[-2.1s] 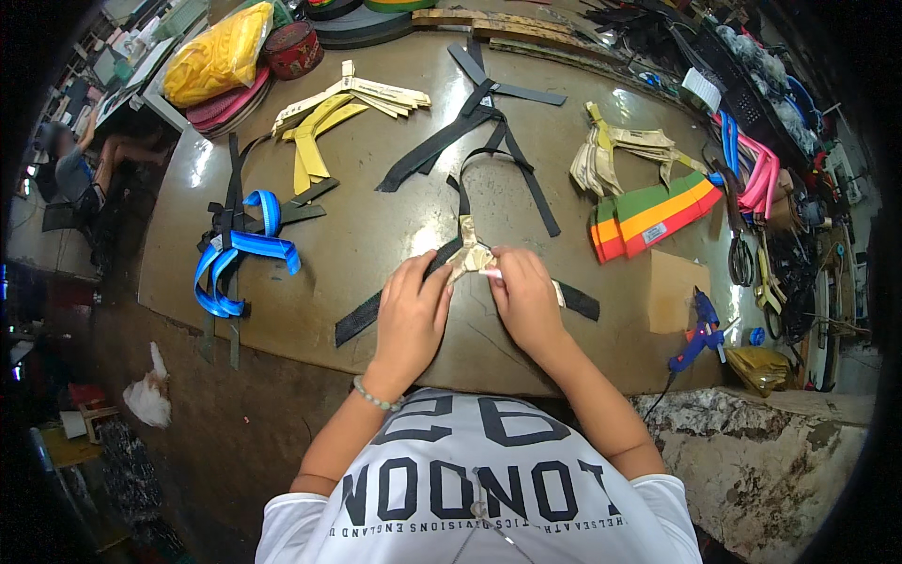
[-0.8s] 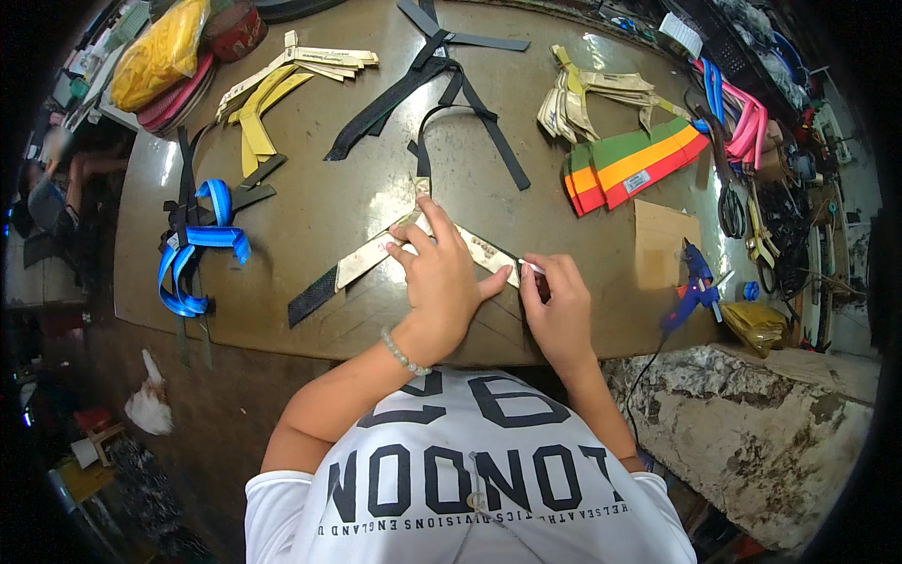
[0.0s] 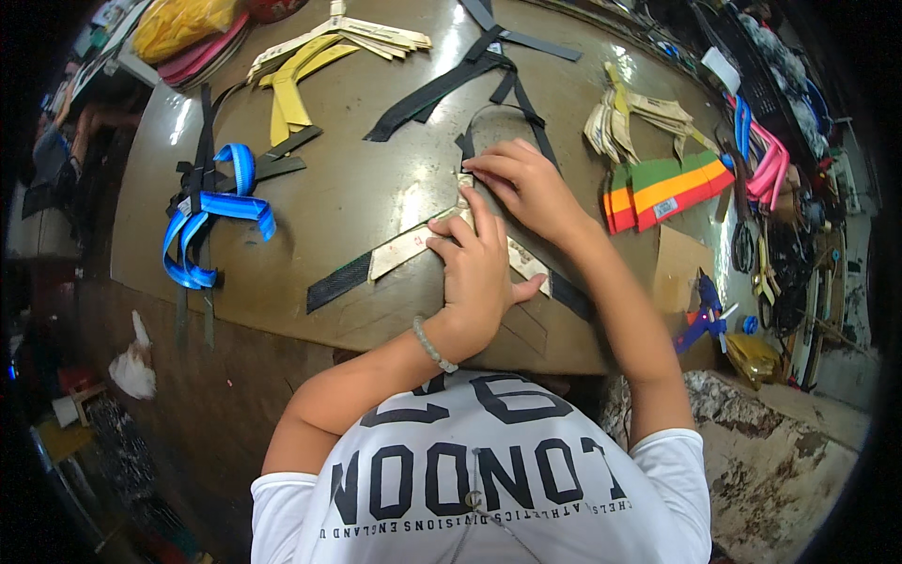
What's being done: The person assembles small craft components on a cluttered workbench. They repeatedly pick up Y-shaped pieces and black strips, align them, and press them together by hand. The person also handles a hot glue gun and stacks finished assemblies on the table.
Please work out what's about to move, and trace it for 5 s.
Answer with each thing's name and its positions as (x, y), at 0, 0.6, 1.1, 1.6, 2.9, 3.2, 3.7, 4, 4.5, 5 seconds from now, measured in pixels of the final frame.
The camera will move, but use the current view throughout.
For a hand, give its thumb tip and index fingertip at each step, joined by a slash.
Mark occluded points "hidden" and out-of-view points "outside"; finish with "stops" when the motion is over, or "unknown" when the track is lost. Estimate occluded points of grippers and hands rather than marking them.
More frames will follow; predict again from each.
white marking chalk stick: (556, 240) (480, 167) (445, 188) hidden (606, 256) (595, 288) (566, 309) (520, 330) (531, 255) (557, 298)
yellowish Y-shaped template: (469, 219) (471, 211) (457, 218) (469, 213) (590, 249) (568, 266) (538, 285) (483, 309) (499, 229) (540, 263)
black Y-shaped sandal strap: (469, 211) (474, 202) (472, 206) (485, 199) (219, 169) stops
black sandal strap with green underside: (476, 63) (476, 63) (476, 63) (476, 63) (476, 63) (478, 62) outside (476, 179) (471, 204) (498, 232)
gray Y-shaped sandal strap: (495, 31) (495, 31) (495, 31) (495, 31) (495, 31) (492, 32) outside (485, 134) (445, 190) (427, 187)
left hand: (530, 275)/(470, 215) (530, 273)/(471, 209) (466, 309)/(421, 253) (467, 321)/(449, 269) (225, 106)/(226, 86) (482, 62)/(499, 54) outside (485, 161)/(472, 148) (444, 231)/(443, 196) (438, 213)/(443, 167)
right hand: (487, 179)/(475, 164) (496, 178)/(485, 162) (458, 199)/(449, 185) (391, 280)/(386, 270) (618, 266)/(620, 246) (585, 297)/(596, 282) (563, 313)/(574, 308) (520, 335)/(529, 328) (533, 260)/(541, 255) (557, 305)/(568, 302)

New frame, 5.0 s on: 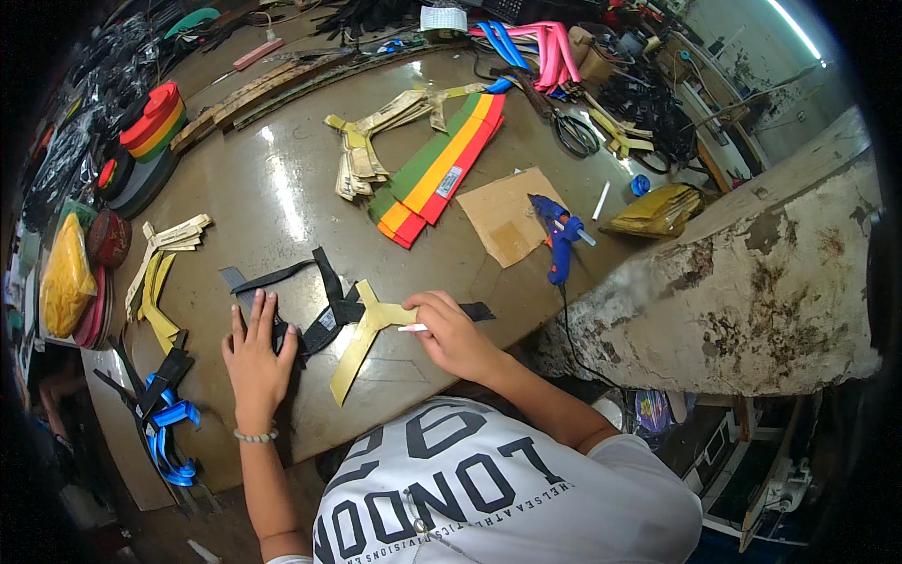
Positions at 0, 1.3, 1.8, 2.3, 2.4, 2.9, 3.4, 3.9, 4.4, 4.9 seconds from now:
white marking chalk stick: (413, 327) (385, 337) (401, 317) (429, 314) (428, 315) hidden hidden hidden hidden hidden
yellowish Y-shaped template: (378, 313) (346, 314) (350, 311) (349, 318) (347, 319) (336, 319) (334, 311) (332, 317) (325, 327) (330, 324)
black sandal strap with green underside: (342, 312) (341, 309) (349, 310) (345, 314) (342, 314) (330, 317) (328, 309) (326, 313) (321, 323) (309, 321)
gray Y-shaped sandal strap: (268, 321) (282, 341) stops
left hand: (287, 333)/(270, 299) (335, 357)/(334, 327) (365, 334)/(349, 314) (404, 323)/(340, 296) (406, 323)/(338, 297) (402, 328)/(333, 298) (403, 328)/(331, 293) (404, 327)/(331, 292) (376, 331)/(337, 299) (314, 369)/(311, 351)
right hand: (420, 331)/(422, 323) (382, 330)/(378, 317) (394, 320)/(389, 309) (436, 319)/(435, 310) (434, 320)/(430, 308) (444, 352)/(439, 339) (331, 296)/(325, 289) (337, 297)/(334, 285) (332, 305)/(318, 295) (338, 315)/(334, 310)

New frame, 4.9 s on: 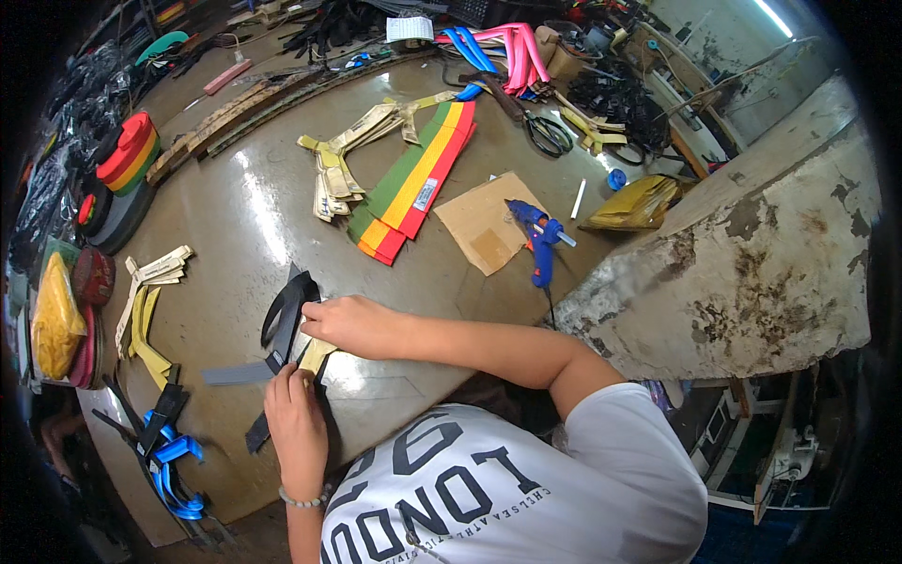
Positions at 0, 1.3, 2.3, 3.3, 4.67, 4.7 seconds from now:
white marking chalk stick: hidden hidden hidden (349, 221) (397, 324) (407, 327)
yellowish Y-shaped template: (320, 347) (326, 337) (336, 324) (323, 315) (391, 323) (392, 321)
black sandal strap with green underside: (299, 345) (307, 362) (311, 349) (264, 337) (220, 297) (216, 299)
gray Y-shaped sandal strap: (275, 367) (270, 361) (270, 361) (315, 268) (247, 338) (247, 338)
left hand: (309, 393)/(304, 375) (321, 407)/(293, 379) (355, 404)/(318, 377) (250, 403)/(242, 397) (220, 303)/(216, 282) (220, 312)/(214, 293)
right hand: (327, 337)/(323, 332) (292, 334)/(284, 326) (291, 400)/(287, 392) (330, 251)/(345, 244) (382, 350)/(386, 332) (398, 342)/(400, 320)

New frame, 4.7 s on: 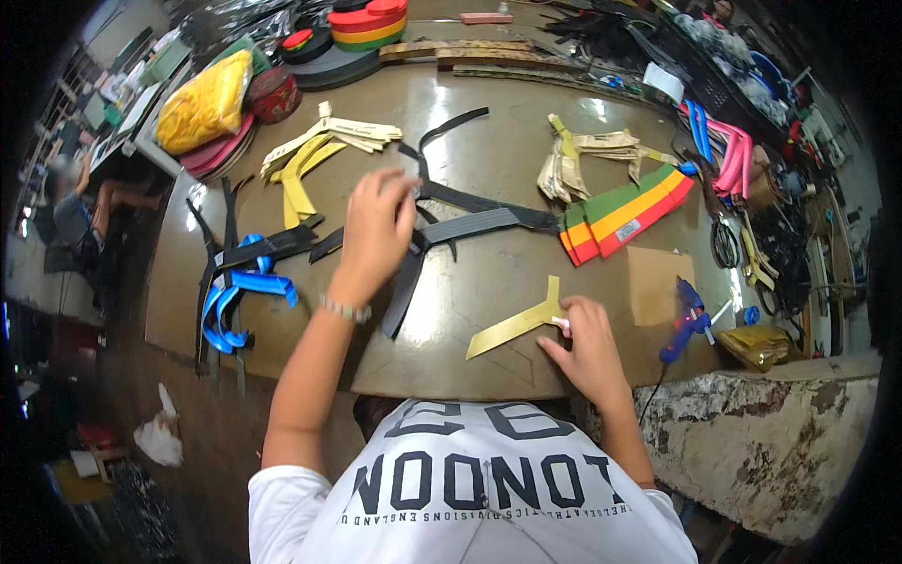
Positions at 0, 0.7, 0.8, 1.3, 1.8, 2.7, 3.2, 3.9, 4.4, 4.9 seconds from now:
white marking chalk stick: (561, 323) (606, 156) (591, 147) (572, 129) (571, 137) (528, 146) (495, 155) (544, 188) (592, 226) (554, 243)
worn beige template bundle: (568, 149) (568, 149) (565, 147) (554, 149) (551, 154) (610, 122) (637, 137) stops
yellow and cream KIDS template bundle: (292, 175) (292, 175) (292, 175) (292, 175) (292, 175) (292, 175) (295, 175) (461, 199) (523, 220) (505, 234)
left hand: (407, 201)/(412, 183) (556, 128)/(547, 127) (547, 132)/(541, 133) (545, 135)/(538, 135) (540, 137)/(536, 138) (302, 154)/(293, 133) (301, 194)/(277, 162) (440, 233)/(452, 197) (458, 253)/(466, 204) (506, 291)/(498, 266)
right hand: (544, 330)/(559, 314) (587, 156)/(600, 164) (577, 151)/(587, 156) (566, 138)/(575, 140) (553, 142)/(566, 151) (602, 131)/(624, 119) (487, 185)/(502, 168) (476, 229)/(452, 198) (544, 224)/(567, 239) (497, 264)/(533, 263)

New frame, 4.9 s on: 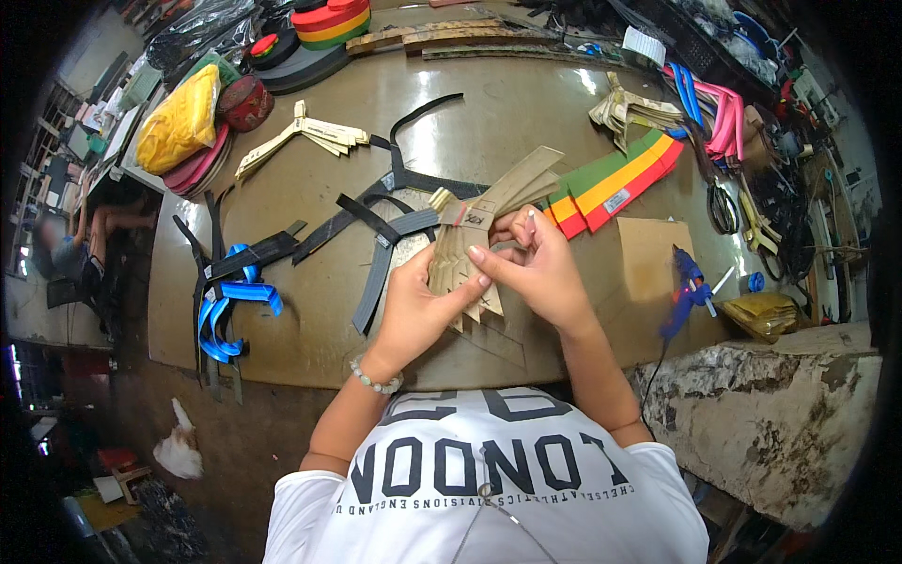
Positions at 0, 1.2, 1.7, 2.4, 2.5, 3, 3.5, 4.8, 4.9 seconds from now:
white marking chalk stick: (531, 221) (512, 232) (512, 232) (546, 243) (549, 243) hidden hidden (474, 254) (446, 244)
gray Y-shaped sandal strap: (389, 233) (389, 233) (389, 233) (389, 233) (389, 233) (389, 233) (389, 233) (427, 245) (427, 246)
yellow and cream KIDS template bundle: (472, 219) (471, 216) (474, 217) (495, 229) (507, 236) (545, 223) (524, 94) (462, 83) (462, 83)
cream Y-shaped KIDS template: hidden hidden hidden hidden hidden hidden (598, 276) (434, 254) (436, 265)
left hand: (485, 277)/(476, 250) (462, 289)/(465, 264) (463, 287)/(462, 266) (477, 283)/(473, 261) (484, 285)/(480, 266) (535, 239)/(517, 218) (524, 104)/(526, 119) (405, 274)/(403, 256) (426, 281)/(419, 263)
right hand: (473, 250)/(512, 245) (480, 258)/(504, 247) (476, 262)/(509, 253) (504, 264)/(533, 259) (505, 272)/(536, 263) (526, 263)/(548, 269) (578, 296)/(601, 308) (472, 257)/(473, 246) (454, 252)/(456, 242)

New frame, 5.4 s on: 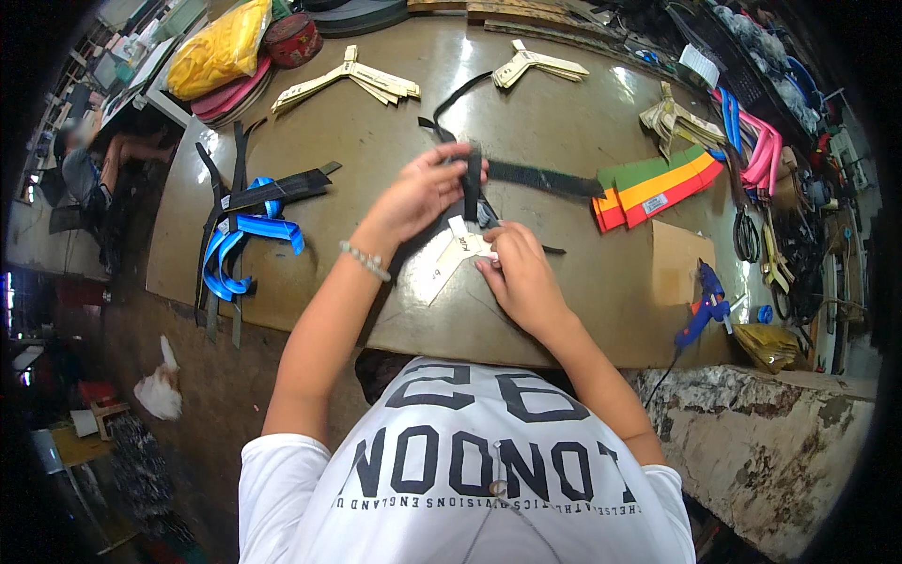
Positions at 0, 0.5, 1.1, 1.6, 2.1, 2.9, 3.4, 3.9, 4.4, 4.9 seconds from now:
white marking chalk stick: (488, 255) (482, 260) (488, 260) (492, 260) (494, 265) (502, 247) (521, 261) (524, 254) (541, 228) hidden
gray Y-shaped sandal strap: (475, 209) (463, 209) (463, 230) (465, 229) (465, 229) (468, 223) (467, 228) (465, 224) (471, 223) (476, 222)
cream Y-shaped KIDS template: (467, 244) (463, 252) (466, 254) (465, 255) (467, 254) (468, 228) (466, 233) (466, 229) (471, 227) (476, 226)
left hand: (459, 164)/(470, 149) (446, 207)/(447, 182) (461, 198)/(455, 191) (476, 185)/(458, 181) (426, 183)/(426, 176) (443, 256)/(445, 234) (467, 250)/(460, 225) (512, 260)/(467, 210) (508, 260)/(471, 213) (510, 259)/(468, 227)
right hand: (481, 266)/(491, 246) (486, 262)/(492, 251) (484, 268)/(494, 253) (485, 269)/(494, 252) (483, 272)/(493, 252) (488, 252)/(498, 236) (506, 259)/(511, 244) (529, 263)/(531, 251) (539, 240)/(536, 231) (483, 208)/(475, 196)

